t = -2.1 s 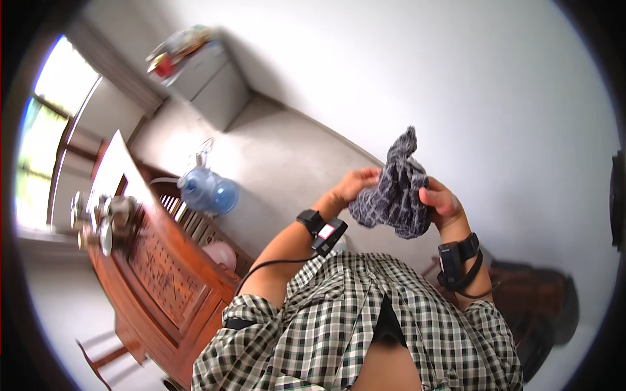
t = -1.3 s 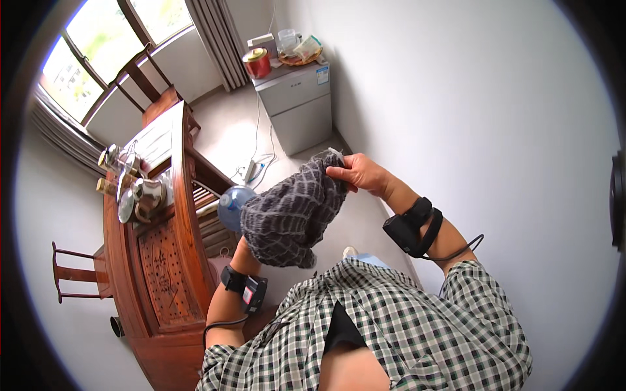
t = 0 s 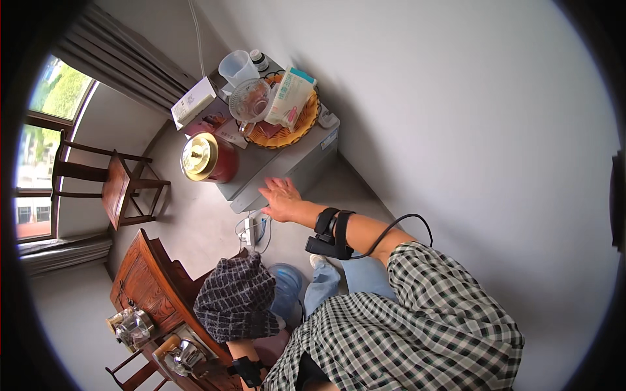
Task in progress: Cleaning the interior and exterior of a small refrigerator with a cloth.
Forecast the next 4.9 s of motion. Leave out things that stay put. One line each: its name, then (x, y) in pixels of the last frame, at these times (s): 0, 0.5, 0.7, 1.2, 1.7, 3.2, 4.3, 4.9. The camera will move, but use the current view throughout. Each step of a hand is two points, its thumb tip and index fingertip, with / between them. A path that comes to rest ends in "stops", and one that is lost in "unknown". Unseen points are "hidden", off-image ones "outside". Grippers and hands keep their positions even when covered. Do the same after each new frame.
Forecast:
dark gray checked cloth: hidden hidden hidden hidden (314, 195) (372, 218) (362, 234) (347, 207)
gray upper refrigerator door: (291, 168) (310, 184) (334, 185) (362, 188) (365, 176) (337, 136) (352, 160) (353, 165)
right hand: (264, 212)/(262, 191) (271, 216)/(276, 205) (309, 231)/(307, 215) (374, 237)/(390, 221) (387, 227)/(397, 208) (413, 237)/(410, 216) (384, 250)/(392, 231) (386, 239)/(393, 232)

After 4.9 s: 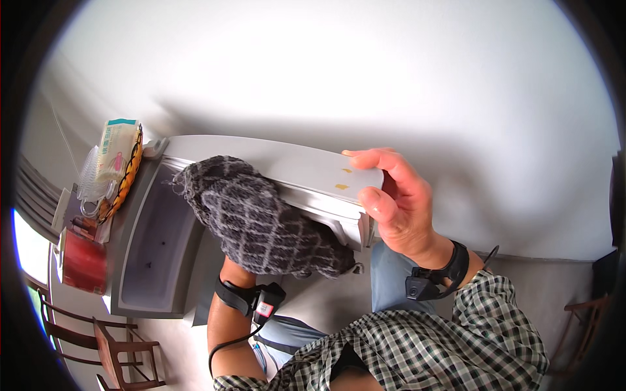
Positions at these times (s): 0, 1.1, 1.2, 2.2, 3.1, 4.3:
dark gray checked cloth: (254, 217) (193, 217) (192, 214) (190, 188) (193, 204) (183, 182)
left hand: (275, 209)/(273, 181) (199, 197)/(189, 184) (194, 192)/(185, 179) (181, 164)/(171, 163) (202, 192)/(190, 177) (179, 170)/(172, 163)
right hand: (361, 195)/(359, 165) (401, 172)/(380, 151) (401, 174)/(380, 153) (415, 183)/(392, 154) (405, 171)/(388, 148) (399, 193)/(378, 163)

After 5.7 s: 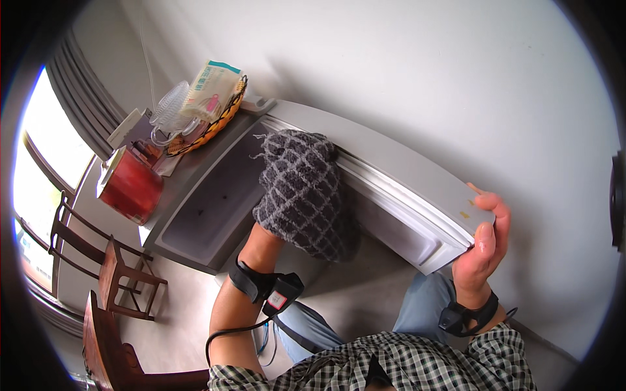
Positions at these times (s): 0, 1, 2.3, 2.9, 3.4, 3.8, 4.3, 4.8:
dark gray checked cloth: (303, 191) (312, 206) (346, 239) (305, 199) (327, 213) (323, 205) (323, 192) (284, 170)
gray upper refrigerator door: (377, 191) (375, 192) (397, 183) (392, 196) (385, 196) (382, 190) (384, 188) (365, 208)
left hand: (318, 183)/(321, 157) (327, 199)/(328, 169) (319, 250)/(328, 224) (316, 195)/(318, 176) (319, 179)/(327, 173) (326, 174)/(334, 172) (313, 159)/(318, 157) (275, 129)/(280, 131)
right hand: (485, 230)/(476, 200) (480, 232)/(474, 201) (462, 232)/(471, 202) (442, 258)/(459, 228) (444, 258)/(457, 229) (448, 254)/(460, 226) (470, 253)/(470, 221) (429, 287)/(445, 244)

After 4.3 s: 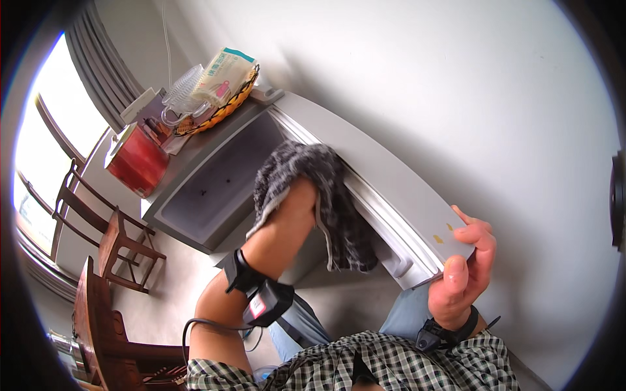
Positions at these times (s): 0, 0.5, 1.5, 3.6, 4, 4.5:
dark gray checked cloth: (313, 186) (281, 160) (390, 287) (289, 146) (296, 171) (293, 179)
gray upper refrigerator door: (370, 188) (345, 206) (366, 174) (387, 170) stops
left hand: (307, 152)/(312, 150) (275, 119)/(281, 121) (399, 283)/(407, 273) (292, 127)/(283, 115) (300, 152)/(295, 139) (305, 167)/(296, 151)
right hand: (451, 268)/(457, 234) (401, 297)/(426, 254) (495, 214)/(485, 192) (509, 216)/(505, 192) (513, 221)/(513, 194) (521, 243)/(523, 191)

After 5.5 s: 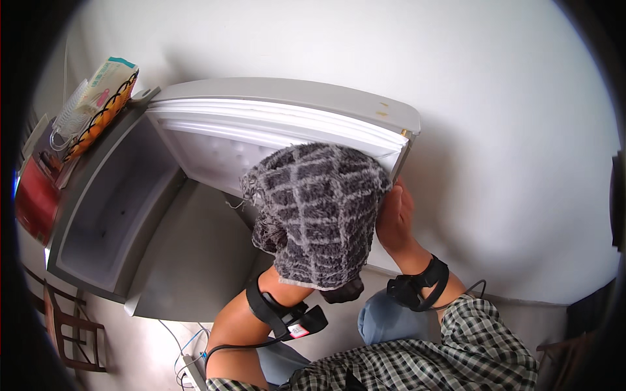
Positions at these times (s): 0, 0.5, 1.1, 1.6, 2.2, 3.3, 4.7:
dark gray checked cloth: (318, 213) (312, 231) (307, 235) (323, 243) (228, 244) (266, 228) (297, 213)
gray upper refrigerator door: (274, 137) (289, 144) (291, 141) (288, 153) (283, 153) (302, 167) (300, 139)
left hand: (353, 238)/(359, 206) (345, 254)/(338, 218) (342, 260)/(334, 231) (370, 254)/(359, 237) (241, 228)/(240, 219) (253, 210)/(253, 202) (297, 185)/(300, 178)
right hand: (392, 186)/(374, 168) (384, 194)/(370, 170) (375, 208)/(373, 176) (387, 202)/(373, 175) (404, 180)/(387, 168) (406, 204)/(386, 181) (357, 189)/(345, 201)

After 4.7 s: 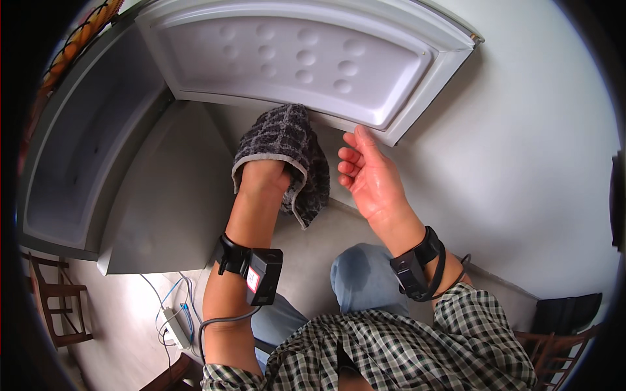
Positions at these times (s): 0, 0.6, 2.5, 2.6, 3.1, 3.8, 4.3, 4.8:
dark gray checked cloth: (286, 152) (293, 151) (301, 159) (301, 161) (300, 165) (300, 160) (287, 156) (301, 163)
left hand: (288, 116)/(294, 109) (312, 119)/(317, 119) (338, 146)/(335, 147) (337, 146)/(331, 147) (332, 160)/(326, 154) (331, 151)/(329, 147) (318, 153)/(310, 142) (341, 160)/(333, 155)
right hand: (364, 129)/(347, 141) (360, 133)/(357, 138) (350, 139)/(341, 143) (350, 136)/(341, 143) (346, 143)/(341, 146) (352, 131)/(346, 136) (349, 136)/(345, 140) (352, 143)/(340, 148)

